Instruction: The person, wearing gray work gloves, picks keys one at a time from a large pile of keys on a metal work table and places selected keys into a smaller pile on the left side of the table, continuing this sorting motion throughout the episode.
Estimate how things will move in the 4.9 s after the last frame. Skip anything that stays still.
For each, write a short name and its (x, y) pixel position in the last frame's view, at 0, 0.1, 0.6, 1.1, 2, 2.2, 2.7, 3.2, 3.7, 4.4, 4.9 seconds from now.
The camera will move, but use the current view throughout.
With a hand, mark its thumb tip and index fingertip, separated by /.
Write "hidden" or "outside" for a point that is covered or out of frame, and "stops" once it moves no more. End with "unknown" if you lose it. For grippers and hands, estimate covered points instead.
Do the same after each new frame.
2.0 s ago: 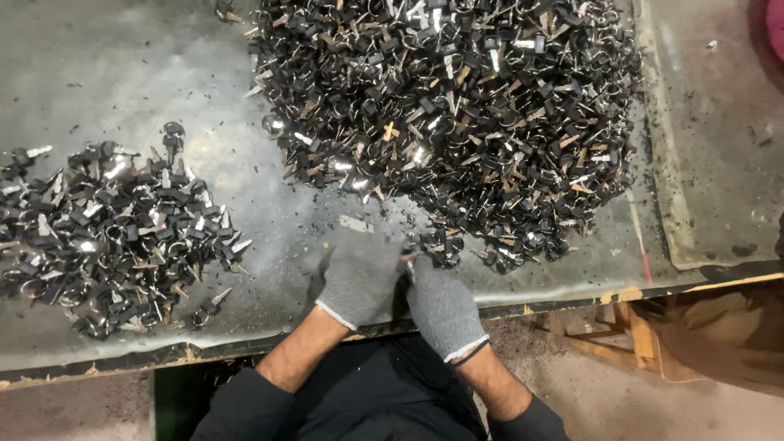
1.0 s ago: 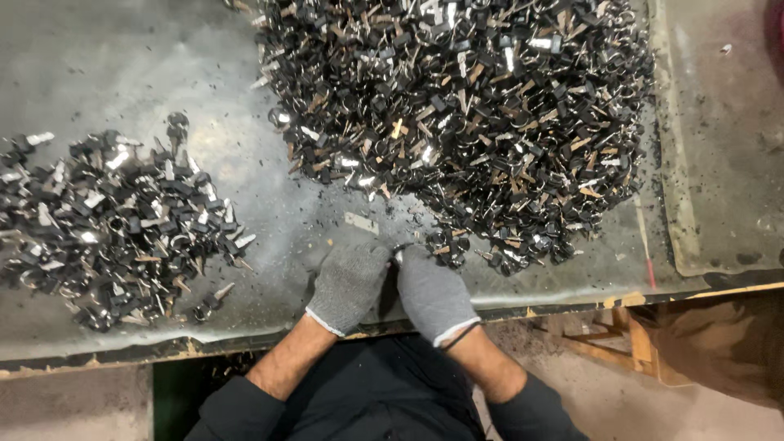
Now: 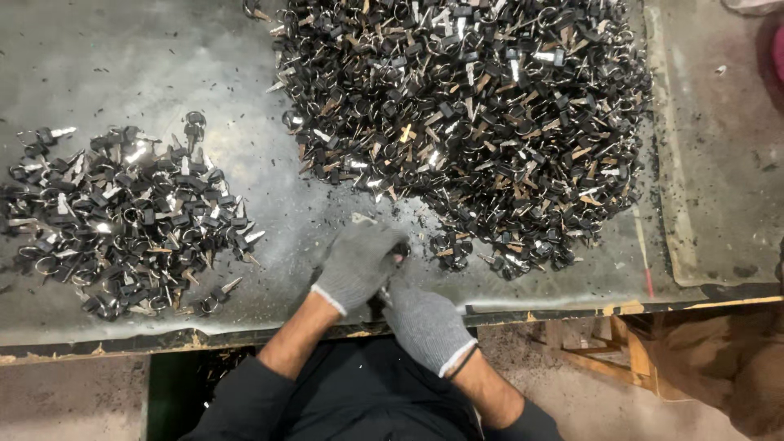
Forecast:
black-headed keys on a ring: (401, 250) (406, 251) (404, 248) (407, 247) (409, 249) (405, 252) (406, 243) (395, 250) (401, 254) (405, 257) (242, 244)
small metal trimming blade: (383, 294) (400, 279) (400, 270) (404, 263) (411, 266) (408, 262) (416, 251) (401, 273) (412, 263) (409, 266) (410, 277)
left hand: (396, 253)/(400, 242) (402, 256)/(405, 246) (384, 267)/(388, 252) (387, 263)/(387, 249) (385, 272)/(393, 247) (384, 272)/(391, 245) (382, 274)/(389, 246) (387, 283)/(390, 267) (388, 263)/(382, 251) (388, 276)/(394, 251) (431, 244)/(426, 232)
right hand: (389, 307)/(401, 281) (407, 292)/(418, 279) (404, 284)/(415, 275) (417, 274)/(424, 264) (412, 278)/(424, 272) (410, 277)/(416, 267) (409, 266)/(420, 259) (405, 285)/(418, 272) (417, 284)/(431, 280) (410, 274)/(424, 273) (412, 303)/(423, 283)

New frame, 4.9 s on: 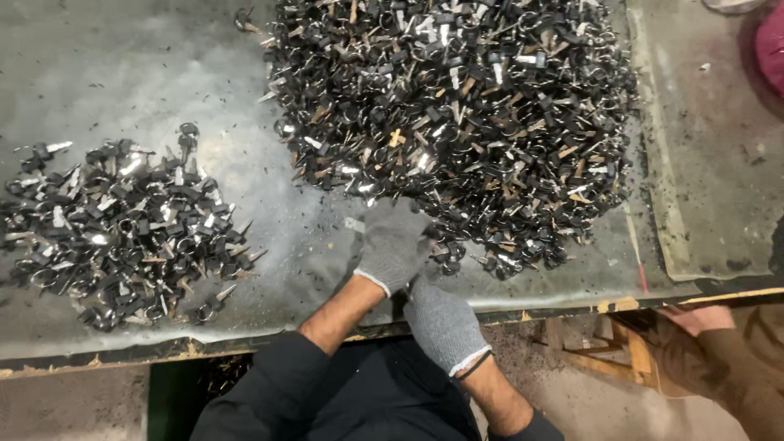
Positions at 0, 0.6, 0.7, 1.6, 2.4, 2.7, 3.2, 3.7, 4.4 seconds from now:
black-headed keys on a ring: (434, 233) (427, 234) (419, 235) (400, 311) (400, 263) (399, 260) (394, 267) (401, 257) (394, 254)
small metal trimming blade: (406, 281) (407, 293) (407, 293) (423, 301) (406, 284) (396, 276) (400, 276) (406, 273) (401, 277)
left hand: (426, 248)/(421, 236) (423, 238)/(418, 233) (420, 235)/(417, 223) (395, 316)/(388, 306) (386, 278)/(379, 261) (384, 280)/(386, 260) (388, 278)/(390, 260) (384, 278)/(395, 246) (385, 278)/(387, 265)
right hand: (409, 307)/(420, 287) (408, 312)/(420, 299) (407, 313)/(420, 301) (392, 323)/(408, 292) (402, 297)/(415, 280) (408, 290)/(417, 286) (407, 289)/(416, 283) (410, 292)/(413, 286) (411, 296)/(417, 288)

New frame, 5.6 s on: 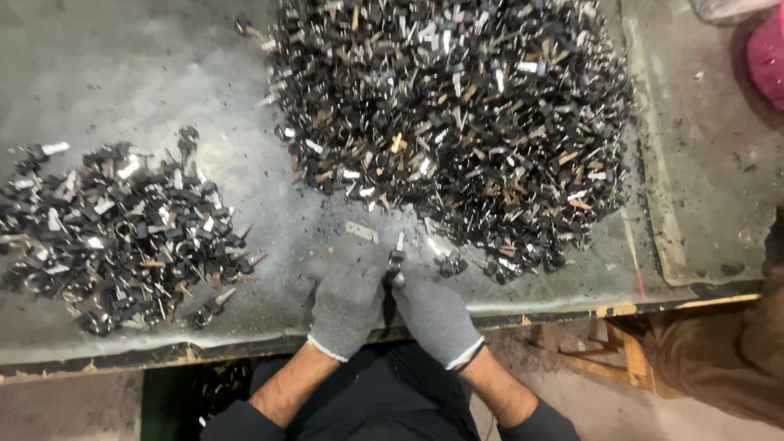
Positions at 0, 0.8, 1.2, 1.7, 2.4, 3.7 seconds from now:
small metal trimming blade: (397, 279) (406, 280) (387, 297) (402, 278) (396, 273) (399, 263)
left hand: (375, 284)/(383, 257) (388, 292)/(381, 283) (402, 272)/(418, 256) (381, 280)/(386, 267) (379, 280)/(383, 271) (373, 282)/(379, 254)
right hand: (402, 286)/(414, 273) (406, 295)/(418, 293) (395, 310)/(407, 305) (399, 294)/(412, 284) (402, 285)/(408, 278) (393, 280)/(406, 269)

